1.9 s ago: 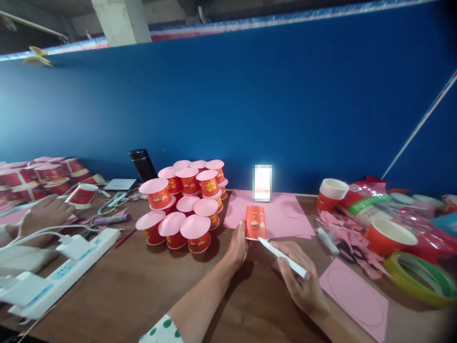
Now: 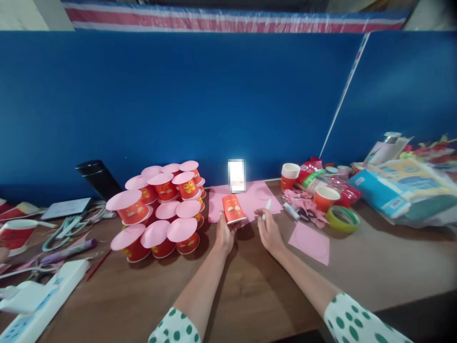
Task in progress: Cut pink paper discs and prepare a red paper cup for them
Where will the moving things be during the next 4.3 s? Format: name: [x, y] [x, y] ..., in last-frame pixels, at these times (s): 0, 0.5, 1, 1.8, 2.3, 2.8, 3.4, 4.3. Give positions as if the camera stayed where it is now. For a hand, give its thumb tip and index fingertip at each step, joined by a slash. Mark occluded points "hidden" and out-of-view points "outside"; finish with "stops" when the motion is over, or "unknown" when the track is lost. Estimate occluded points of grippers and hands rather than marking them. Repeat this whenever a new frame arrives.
white glue pen: [266, 211] [264, 207] [264, 209] [272, 221] [267, 223] stops
left hand: [222, 211]/[233, 209] [226, 211]/[235, 208] [230, 211]/[234, 210] [230, 212]/[236, 213] stops
right hand: [260, 217]/[256, 213] [259, 221]/[253, 213] [260, 224]/[254, 215] [275, 216]/[266, 217] [268, 220]/[260, 221] [267, 220]/[260, 223] [270, 219]/[264, 224] [268, 219]/[263, 226]

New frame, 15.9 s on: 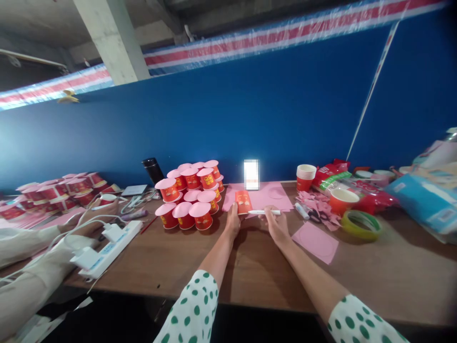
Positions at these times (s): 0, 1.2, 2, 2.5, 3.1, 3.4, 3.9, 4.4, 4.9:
left hand: [236, 200]/[242, 202] [236, 200]/[242, 202] [236, 201]/[243, 201] [236, 201]/[243, 202] [237, 201]/[243, 202] [240, 202]/[244, 203] [244, 204]/[246, 204] stops

